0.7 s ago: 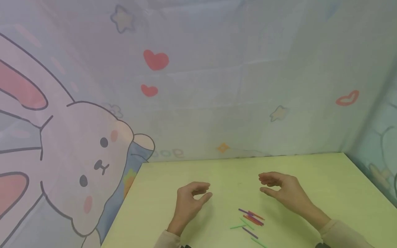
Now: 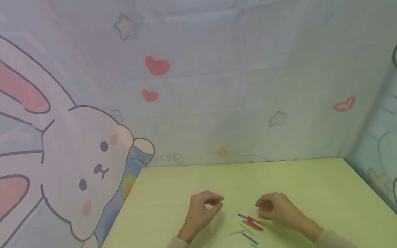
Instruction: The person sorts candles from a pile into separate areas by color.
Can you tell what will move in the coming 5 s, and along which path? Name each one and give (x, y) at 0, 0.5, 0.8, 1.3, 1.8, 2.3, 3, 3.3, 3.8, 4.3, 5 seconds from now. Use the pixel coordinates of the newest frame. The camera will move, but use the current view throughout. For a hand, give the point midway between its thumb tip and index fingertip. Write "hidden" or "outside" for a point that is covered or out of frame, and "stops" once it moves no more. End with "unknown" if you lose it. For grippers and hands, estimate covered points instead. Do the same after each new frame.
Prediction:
red candle: (256, 220) (256, 220) (255, 219) (256, 217) (256, 217) (255, 217) (256, 217) (255, 217) (255, 217) (256, 218) (256, 203)
left hand: (220, 197) (222, 198) (226, 199) (229, 201) (239, 212) (252, 222) (248, 220) stops
right hand: (253, 205) (252, 212) (253, 213) (256, 213) (256, 214) (257, 214) (256, 215) (256, 215) (256, 215) (257, 215) (256, 201)

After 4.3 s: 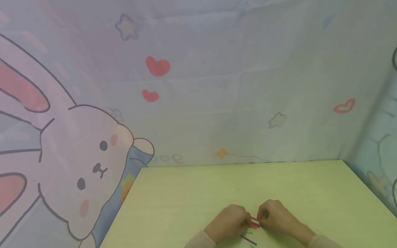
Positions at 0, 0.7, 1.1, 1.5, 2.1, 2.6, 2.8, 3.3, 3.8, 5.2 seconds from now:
red candle: (255, 219) (254, 204) (249, 187) (238, 181) (216, 171) (199, 173) (195, 176) (182, 185) (175, 191) (170, 200)
right hand: (256, 216) (255, 202) (251, 186) (239, 178) (217, 167) (202, 169) (196, 171) (185, 179) (178, 185) (171, 194)

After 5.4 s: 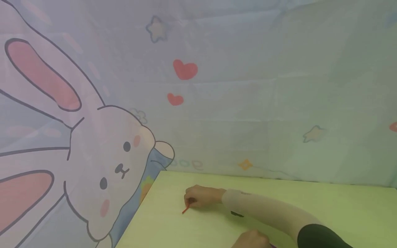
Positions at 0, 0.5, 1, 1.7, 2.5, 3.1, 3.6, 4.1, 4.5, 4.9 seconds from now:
right hand: (188, 202) (188, 201) (190, 196) (204, 182) (247, 182) (271, 218) (272, 241) (269, 243) (272, 243) (270, 241)

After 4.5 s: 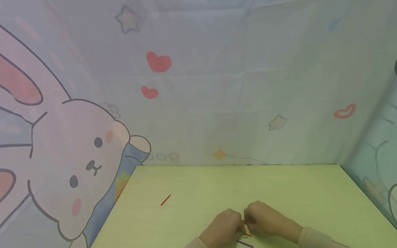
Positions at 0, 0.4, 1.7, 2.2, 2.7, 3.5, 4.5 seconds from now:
red candle: (247, 235) (248, 235) (248, 232) (245, 226) (229, 205) (192, 182) (159, 201)
left hand: (240, 225) (239, 225) (239, 225) (239, 219) (223, 200) (189, 182) (159, 197)

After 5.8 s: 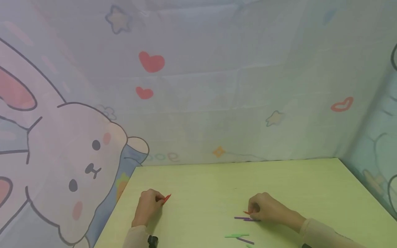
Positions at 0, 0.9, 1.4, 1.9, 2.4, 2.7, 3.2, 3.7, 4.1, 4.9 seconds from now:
left hand: (165, 195) (165, 195) (165, 195) (171, 189) (194, 192) (210, 199) (229, 216) (230, 226) (229, 227) (221, 224)

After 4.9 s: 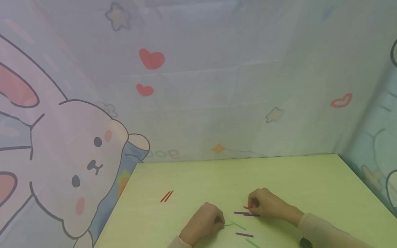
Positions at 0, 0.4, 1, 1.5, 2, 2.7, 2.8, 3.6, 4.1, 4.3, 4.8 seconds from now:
red candle: (247, 207) (243, 200) (227, 182) (203, 182) (191, 188) (178, 198) (177, 199) (171, 201) stops
right hand: (245, 205) (242, 197) (226, 180) (204, 178) (192, 182) (179, 191) (178, 192) (173, 194) stops

